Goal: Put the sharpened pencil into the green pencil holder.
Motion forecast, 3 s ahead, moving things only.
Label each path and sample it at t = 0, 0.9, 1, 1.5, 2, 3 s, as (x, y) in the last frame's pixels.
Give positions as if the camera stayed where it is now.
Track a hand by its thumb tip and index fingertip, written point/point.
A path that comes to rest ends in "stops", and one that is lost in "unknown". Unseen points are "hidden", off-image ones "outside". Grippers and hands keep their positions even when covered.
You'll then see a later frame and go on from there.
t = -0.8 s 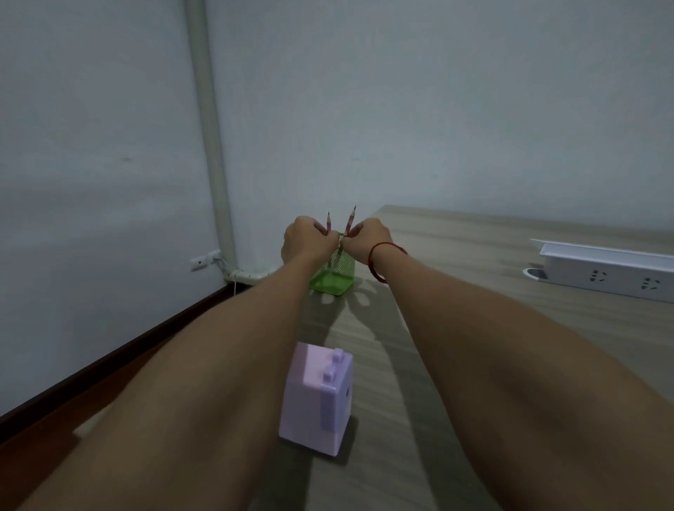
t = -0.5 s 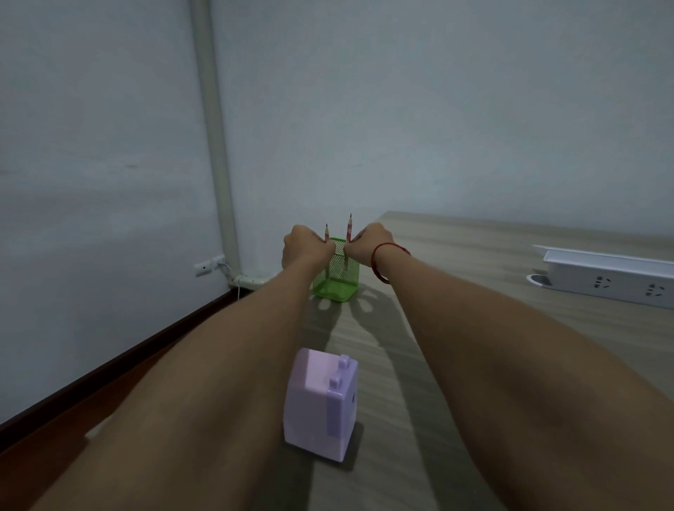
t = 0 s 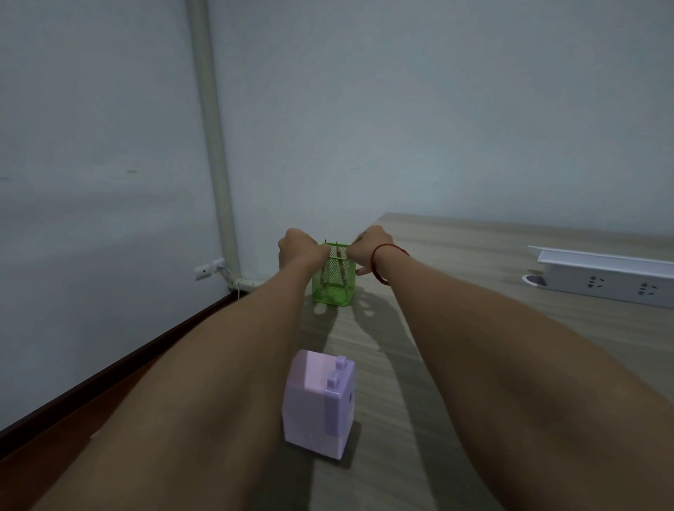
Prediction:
white and green pencil: hidden outside outside outside (570, 277) (325, 242)
blue pencil: hidden outside outside outside (670, 303) (348, 243)
left hand: (327, 248)/(314, 246) (560, 299)/(490, 274) (622, 336)/(533, 304) outside/(661, 458) (544, 286)/(518, 271) (330, 240)/(325, 244)
right hand: (349, 254)/(352, 254) (623, 300)/(611, 268) outside/(673, 312) outside (665, 337)/outside (344, 240)/(348, 244)

